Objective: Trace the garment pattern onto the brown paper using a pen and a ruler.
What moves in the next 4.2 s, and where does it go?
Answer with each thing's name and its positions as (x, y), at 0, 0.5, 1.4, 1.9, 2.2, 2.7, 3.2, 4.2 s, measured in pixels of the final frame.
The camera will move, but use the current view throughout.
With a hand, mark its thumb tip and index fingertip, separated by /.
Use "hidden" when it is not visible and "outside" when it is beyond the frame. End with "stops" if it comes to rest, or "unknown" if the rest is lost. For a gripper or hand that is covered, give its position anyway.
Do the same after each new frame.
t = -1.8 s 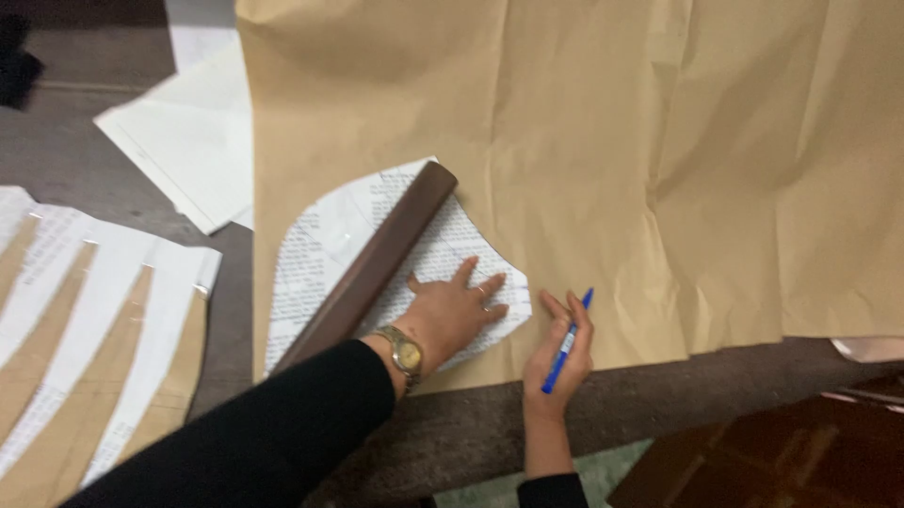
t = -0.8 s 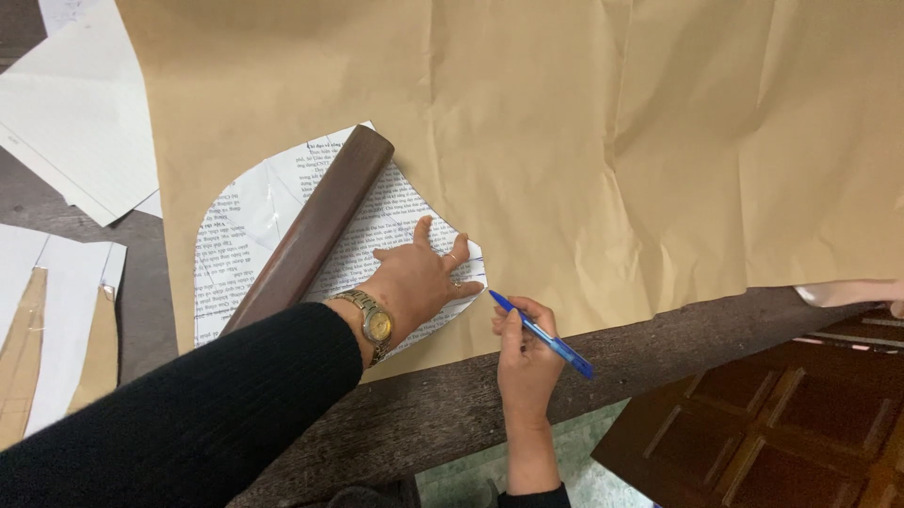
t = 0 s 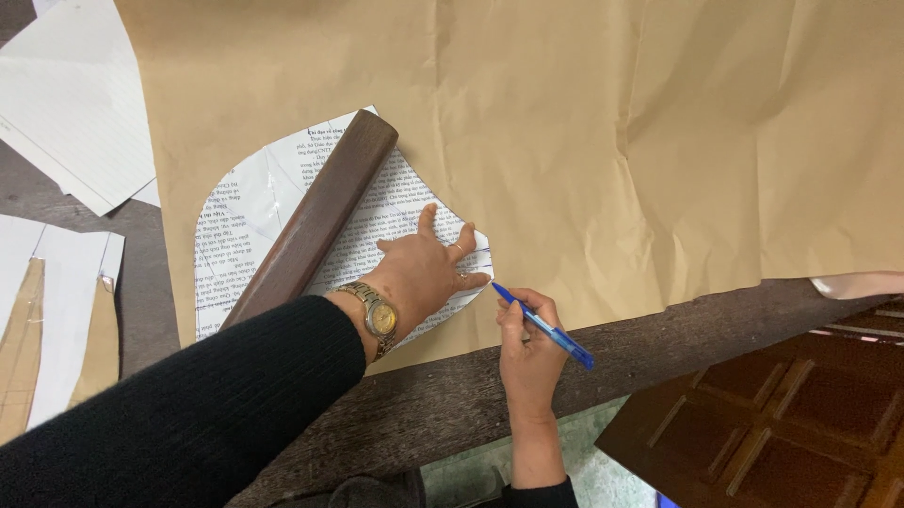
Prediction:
blue ballpoint pen: (544, 325) (548, 325) (547, 324) (546, 322) (544, 322) (530, 333) (521, 340) (515, 352)
left hand: (411, 288)/(476, 281) (412, 288)/(478, 281) (414, 297)/(480, 284) (427, 303)/(481, 275) (422, 296)/(481, 275) (421, 298)/(481, 275) (439, 307)/(485, 277) (437, 304)/(478, 275)
right hand: (515, 305)/(512, 295) (521, 305)/(517, 290) (518, 306)/(514, 293) (516, 304)/(514, 291) (515, 303)/(513, 291) (499, 313)/(493, 304) (490, 320)/(483, 310) (484, 332)/(476, 324)

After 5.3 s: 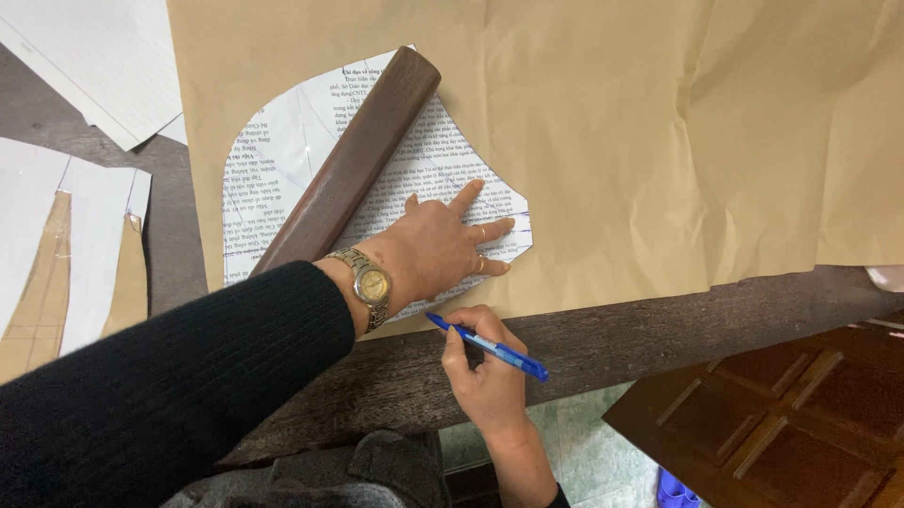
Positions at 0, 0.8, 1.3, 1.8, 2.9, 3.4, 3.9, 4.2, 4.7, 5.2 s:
blue ballpoint pen: (487, 346) (484, 343) (502, 330) (534, 319) (548, 308) (564, 299) (532, 323) (470, 353) (491, 349) (488, 347)
left hand: (445, 268)/(508, 268) (441, 263)/(509, 267) (449, 266)/(508, 267) (429, 267)/(494, 269) (437, 262)/(497, 268) (436, 263)/(495, 265) (436, 260)/(496, 264) (441, 261)/(508, 263) (405, 278)/(440, 284) (364, 323)/(454, 294)
right hand: (453, 330)/(448, 324) (450, 327)/(446, 322) (464, 317)/(460, 314) (495, 303)/(490, 299) (513, 295)/(504, 288) (524, 285)/(521, 277) (492, 304)/(487, 296) (438, 330)/(433, 328) (457, 333)/(454, 327) (456, 330)/(453, 325)

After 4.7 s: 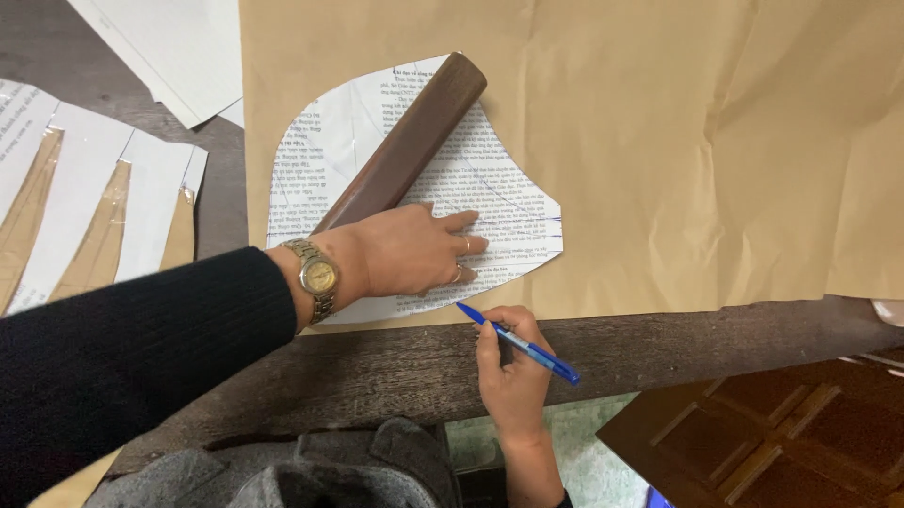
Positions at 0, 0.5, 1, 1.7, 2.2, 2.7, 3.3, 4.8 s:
blue ballpoint pen: (518, 343) (515, 341) (458, 351) (434, 357) (434, 352) (475, 342) (501, 336) (515, 380)
left hand: (437, 270)/(468, 279) (395, 309)/(482, 290) (393, 310)/(483, 290) (394, 309)/(484, 293) (401, 302)/(485, 294) (394, 312)/(485, 290) (391, 313)/(484, 292) (396, 302)/(461, 274)
right hand: (487, 325)/(483, 320) (485, 323)/(482, 318) (427, 334)/(427, 331) (403, 342)/(403, 337) (405, 338)/(405, 334) (444, 330)/(443, 329) (463, 321)/(464, 321) (479, 362)/(475, 360)

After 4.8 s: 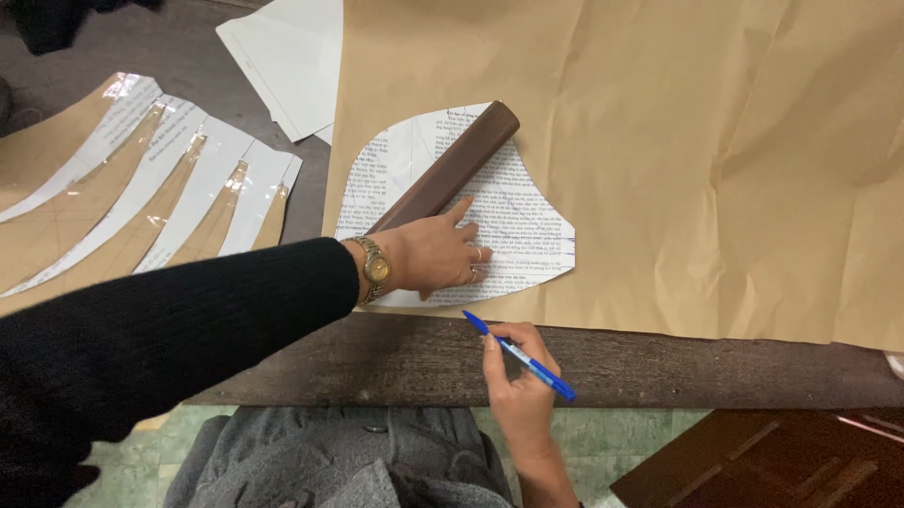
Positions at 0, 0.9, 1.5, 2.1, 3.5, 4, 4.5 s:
blue ballpoint pen: (520, 356) (336, 357) (353, 357) (349, 347) (343, 340) (362, 342) (376, 350)
left hand: (428, 294)/(484, 277) (414, 288)/(468, 286) (411, 298)/(478, 285) (307, 282)/(294, 283) stops
right hand: (492, 338)/(489, 337) (316, 329)/(316, 330) (333, 333)/(333, 324) (332, 331)/(334, 322) (325, 325)/(329, 319) (345, 326)/(348, 320) (360, 330)/(363, 325)

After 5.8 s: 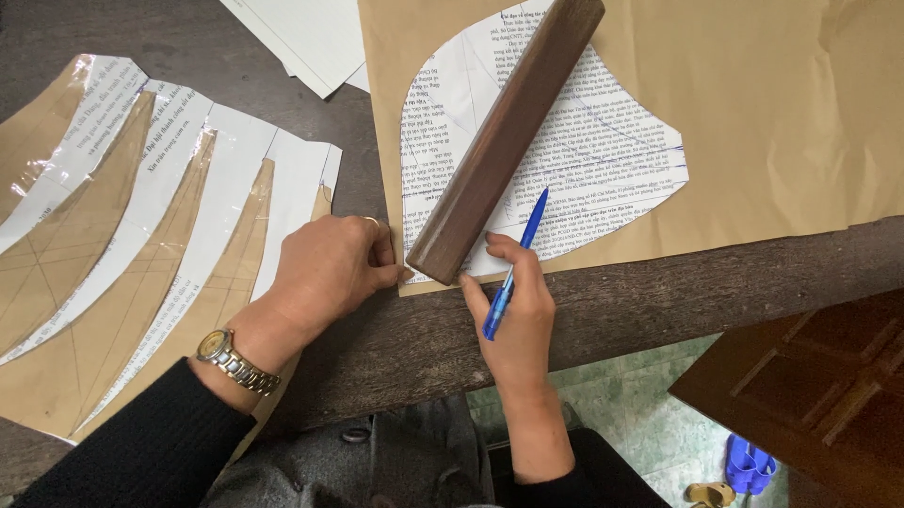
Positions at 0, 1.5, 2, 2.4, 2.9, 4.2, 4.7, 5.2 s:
blue ballpoint pen: (516, 264) (526, 325) (553, 320) (557, 317) (537, 328) (657, 184) (683, 184) (679, 186)
left hand: (392, 270)/(382, 271) (389, 272)/(379, 276) (400, 277)/(377, 275) (450, 248)/(467, 252) (530, 245)/(515, 249) (591, 238)/(571, 232) (560, 240)/(562, 209) (568, 242)/(576, 191)
right hand: (468, 274)/(493, 250) (505, 308)/(495, 305) (532, 303)/(522, 296) (538, 302)/(528, 294) (518, 310)/(509, 306) (636, 197)/(623, 167) (652, 200)/(648, 172) (650, 201)/(642, 177)

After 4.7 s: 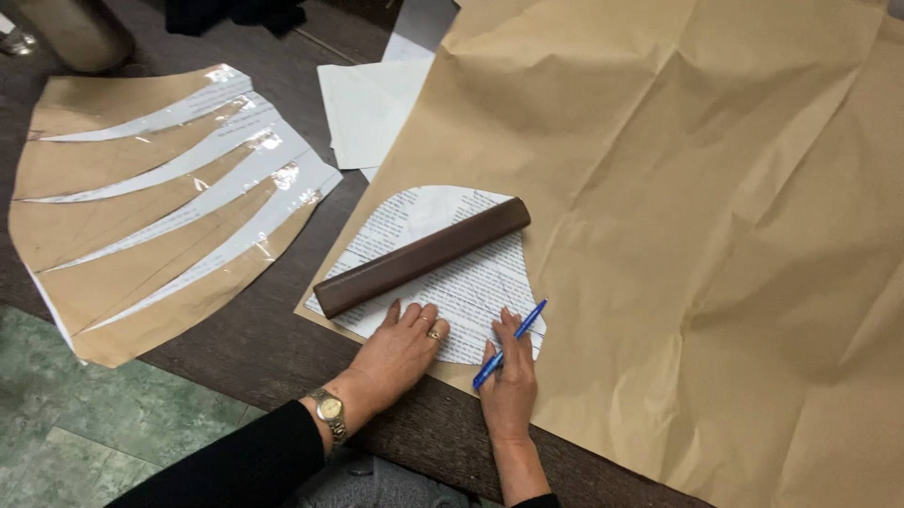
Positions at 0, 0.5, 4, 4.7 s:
blue ballpoint pen: (510, 344) (509, 345) (558, 276) (582, 184)
left hand: (424, 342)/(439, 322) (428, 346)/(453, 314) (427, 48)/(432, 28) outside
right hand: (488, 344)/(492, 323) (488, 345)/(490, 325) (533, 278)/(528, 269) (551, 184)/(574, 162)

